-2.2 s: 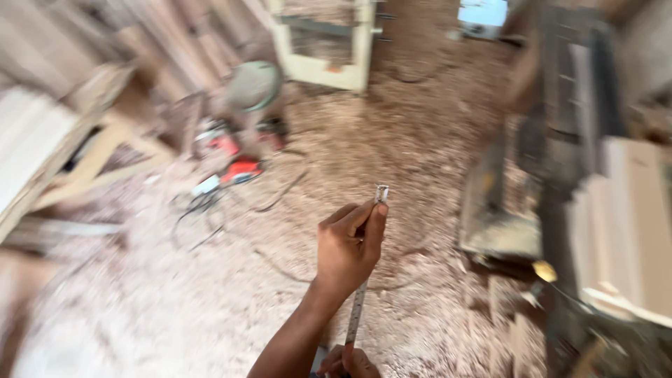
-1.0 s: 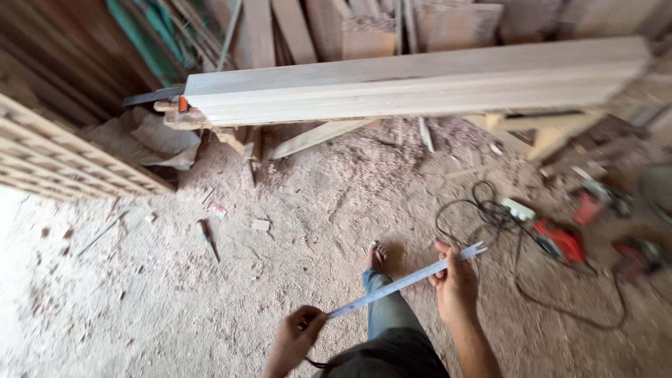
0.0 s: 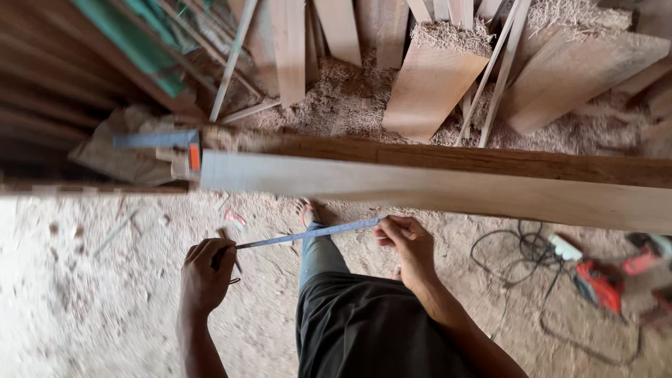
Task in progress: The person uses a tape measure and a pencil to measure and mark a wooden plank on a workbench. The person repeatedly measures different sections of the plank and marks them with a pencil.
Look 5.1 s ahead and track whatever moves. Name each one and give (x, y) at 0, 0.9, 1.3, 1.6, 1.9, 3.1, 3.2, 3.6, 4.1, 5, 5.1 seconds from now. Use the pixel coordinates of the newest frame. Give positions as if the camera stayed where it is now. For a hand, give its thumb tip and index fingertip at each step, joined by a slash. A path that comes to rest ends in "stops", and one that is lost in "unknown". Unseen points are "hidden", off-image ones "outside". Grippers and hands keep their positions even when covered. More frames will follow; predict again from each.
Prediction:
tape measure with red and black case: (299, 236) (281, 207) (279, 209) (277, 205) (281, 204) (306, 224) (315, 224) (330, 230) (309, 222) (298, 218) (298, 219)
left hand: (232, 248)/(231, 243) (225, 197)/(227, 194) (222, 201)/(214, 197) (210, 191)/(201, 193) (211, 188)/(203, 191) (235, 207)/(228, 206) (245, 209)/(235, 206) (261, 220)/(251, 214) (238, 225)/(232, 223) (230, 210)/(226, 205) (230, 211)/(226, 207)
right hand: (386, 223)/(386, 218) (359, 222)/(360, 224) (364, 224)/(363, 225) (368, 221)/(369, 218) (371, 218)/(373, 215) (574, 297)/(578, 300) (577, 303)/(581, 305) (590, 292)/(589, 291) (398, 231)/(401, 227) (394, 234)/(394, 235) (395, 235)/(395, 234)

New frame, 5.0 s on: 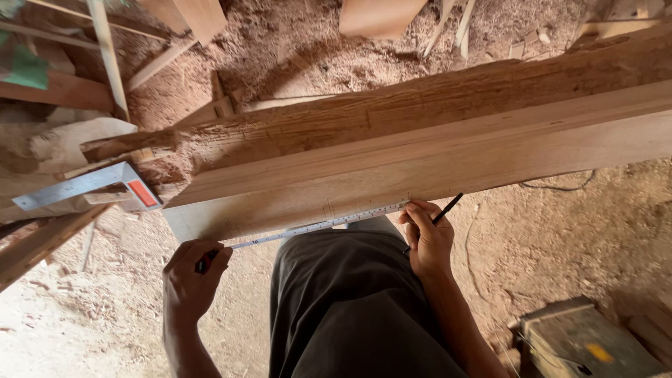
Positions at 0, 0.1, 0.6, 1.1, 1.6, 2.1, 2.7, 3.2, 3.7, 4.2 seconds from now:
left hand: (227, 251)/(218, 246) (227, 252)/(219, 247) (229, 254)/(221, 249) (227, 252)/(219, 246) (216, 236)/(203, 235) (220, 231)/(205, 234) (219, 230)/(207, 237) (215, 236)/(197, 239) (212, 238)/(194, 239) (216, 235)/(202, 234)
right hand: (413, 208)/(412, 205) (416, 208)/(414, 205) (417, 210)/(415, 207) (415, 211)/(417, 209) (415, 204)/(426, 201) (416, 202)/(425, 198) (416, 203)/(425, 202) (409, 207)/(419, 208) stops

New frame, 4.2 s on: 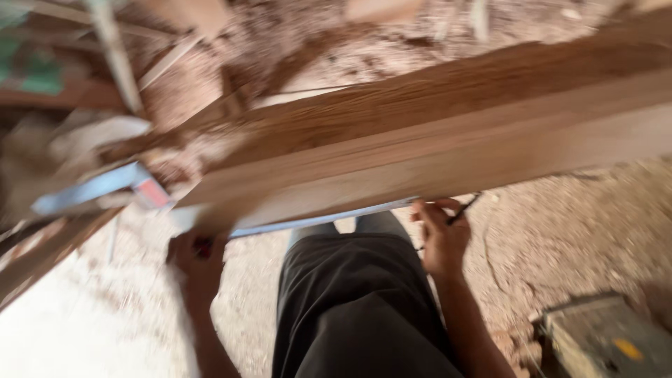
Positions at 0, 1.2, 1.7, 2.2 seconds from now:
black pencil: (453, 218) (443, 197) (452, 195) (538, 196)
right hand: (421, 205)/(432, 204) (423, 190)/(426, 188) (444, 188)/(433, 188) (513, 178)/(503, 180)

